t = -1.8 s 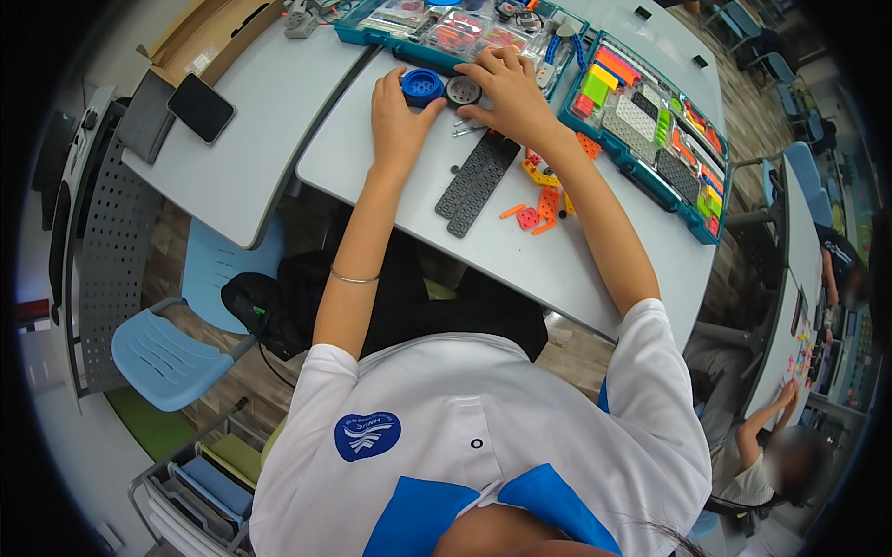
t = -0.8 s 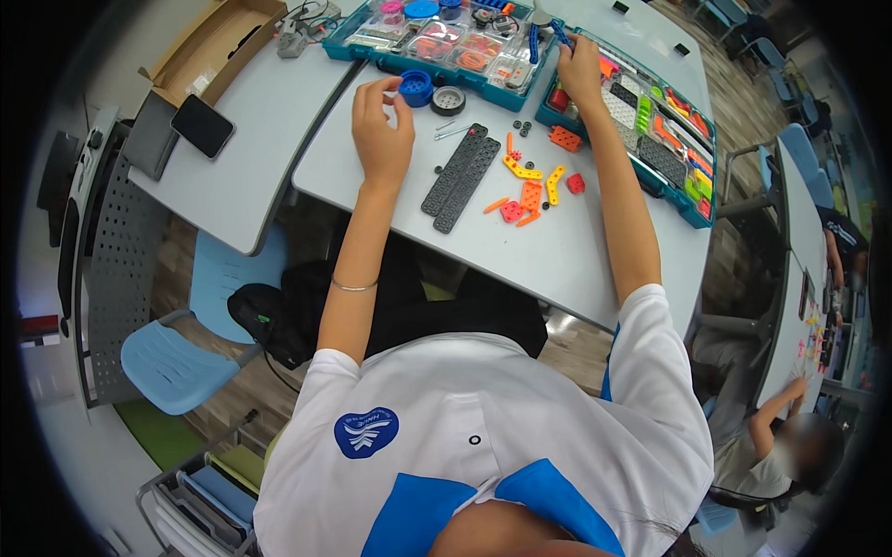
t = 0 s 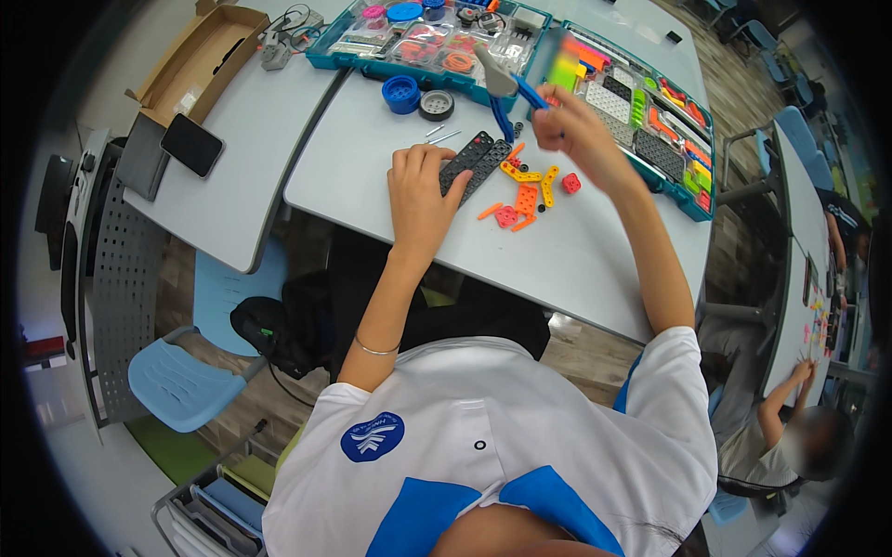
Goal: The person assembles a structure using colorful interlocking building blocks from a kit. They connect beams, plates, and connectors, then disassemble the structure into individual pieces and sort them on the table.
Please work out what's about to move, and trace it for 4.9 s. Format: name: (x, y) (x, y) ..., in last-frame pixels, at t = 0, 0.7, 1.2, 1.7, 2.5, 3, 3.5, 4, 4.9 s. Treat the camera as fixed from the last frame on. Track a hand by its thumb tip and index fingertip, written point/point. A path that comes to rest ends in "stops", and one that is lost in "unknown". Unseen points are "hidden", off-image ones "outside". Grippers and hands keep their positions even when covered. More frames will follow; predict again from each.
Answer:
blue-handled grey pliers: (505, 92) (503, 181) (502, 186) (503, 186) (511, 194) (534, 193) (542, 190) (541, 192) (545, 197)
long black perforated beam: (461, 160) (446, 155) (457, 158) (453, 154) (459, 159) (377, 135) (388, 145) hidden hidden
long black perforated beam: (482, 170) (482, 170) (482, 170) (482, 170) (482, 170) (482, 170) (482, 170) (380, 159) (382, 158)
small red pin: (478, 141) (458, 136) (472, 143) (468, 140) (478, 149) (505, 147) stops
left hand: (465, 173)/(450, 157) (446, 161)/(446, 152) (455, 164)/(456, 145) (451, 165)/(452, 148) (449, 165)/(449, 161) (382, 140)/(375, 138) (433, 176)/(422, 159) (377, 191)/(362, 177) (377, 179)/(358, 167)
right hand: (542, 108)/(534, 103) (520, 172)/(484, 195) (517, 174)/(521, 208) (517, 178)/(519, 207) (508, 172)/(495, 205) (543, 165)/(521, 206) (548, 161)/(530, 202) (544, 161)/(527, 204) (547, 167)/(530, 211)

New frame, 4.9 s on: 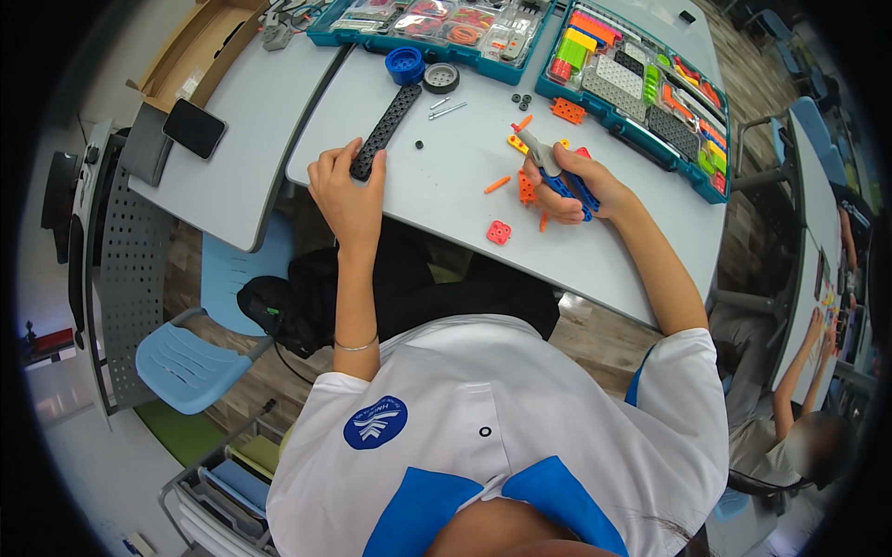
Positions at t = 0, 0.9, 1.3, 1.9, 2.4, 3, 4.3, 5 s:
blue-handled grey pliers: (553, 170) (551, 189) (552, 187) (551, 185) (548, 176) (551, 167) (549, 174) (549, 175)
yellow bent beam: (517, 143) (517, 143) (531, 147) (537, 138) (531, 125) (527, 125) (502, 119) (516, 121)
small red pin: (514, 127) (511, 142) stops
left hand: (381, 153)/(362, 142) (496, 147)/(495, 142) (514, 155)/(510, 140) (516, 155)/(514, 136) (507, 138)/(505, 124) (510, 145)/(509, 125) (510, 141)/(504, 126) (503, 135)/(510, 117)
right hand: (556, 139)/(538, 184) (555, 171)/(533, 209) (556, 172)/(534, 204) (557, 167)/(535, 203) (554, 154)/(531, 191) (557, 148)/(532, 178) stops

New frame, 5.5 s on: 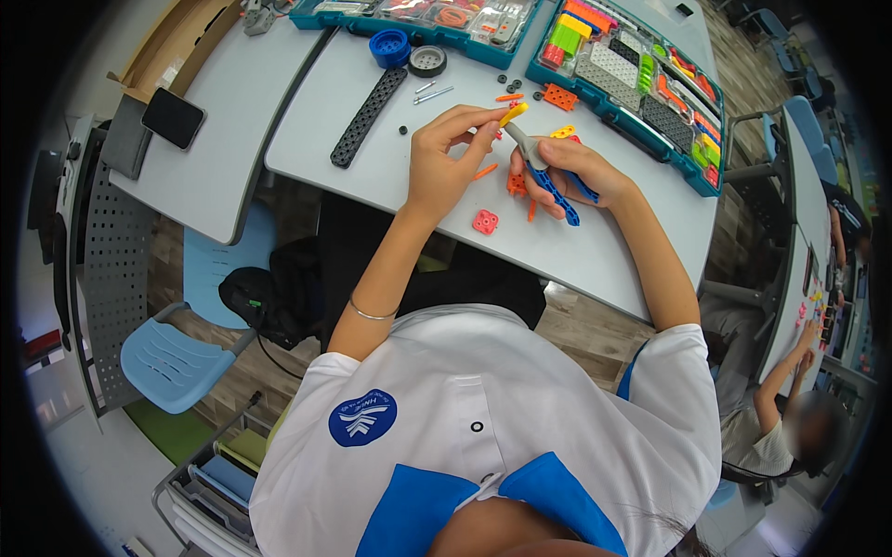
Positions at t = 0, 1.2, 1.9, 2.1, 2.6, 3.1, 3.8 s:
yellow bent beam: (513, 113) (476, 112) (479, 120) (464, 116) (450, 111) (470, 113) (504, 123)
small red pin: hidden (499, 125) (521, 128) (528, 128) (544, 131) stops
left hand: (496, 126)/(505, 107) (476, 121)/(479, 106) (487, 129)/(485, 116) (477, 124)/(472, 111) (468, 115)/(475, 127) (476, 129)/(489, 116) (493, 143)/(500, 122)
right hand: (542, 136)/(517, 171) (536, 143)/(525, 175) (522, 157)/(518, 188) stops

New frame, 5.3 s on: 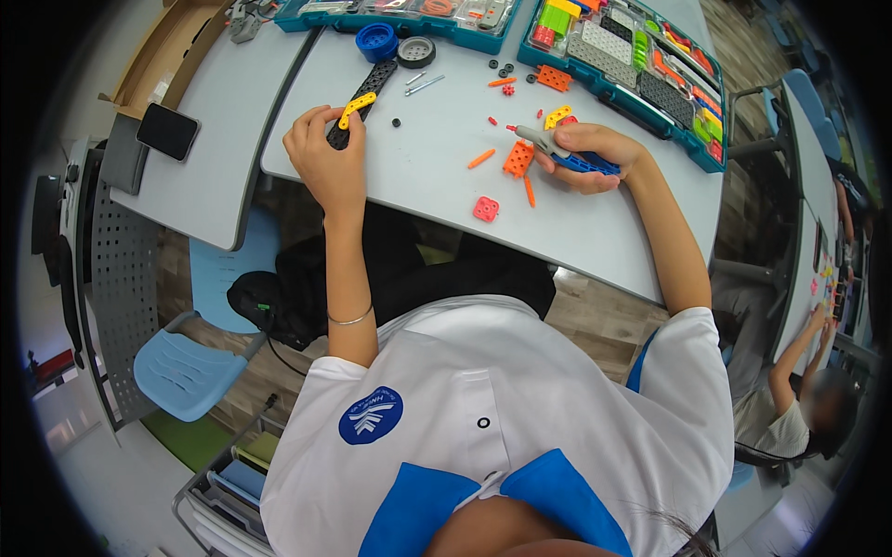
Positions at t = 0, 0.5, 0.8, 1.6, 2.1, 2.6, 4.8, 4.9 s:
blue-handled grey pliers: (559, 149) (556, 161) (555, 162) (556, 156) (563, 132) (562, 131) (548, 152) (548, 152)
orange perforated plate: (519, 159) (519, 159) (519, 159) (507, 138) (348, 95) (327, 105) stops
pink square connector block: (485, 209) (485, 209) (485, 209) (485, 209) (485, 209) (485, 209) (500, 123) (500, 123)
small red pin: (511, 128) (511, 143) (479, 117) (479, 121) (479, 123) (479, 123) hidden hidden
left hand: (354, 115)/(340, 111) (502, 149)/(506, 136) (477, 126)/(481, 118) (505, 160)/(507, 121) (360, 108)/(340, 82) (319, 109)/(300, 95) (495, 136)/(497, 107) (496, 136)/(496, 107)
right hand: (554, 130)/(554, 168) (546, 145)/(542, 181) (554, 145)/(536, 182) (558, 137)/(537, 172) (576, 121)/(542, 145) (566, 122)/(537, 144) (531, 159)/(526, 169) (530, 159)/(526, 169)

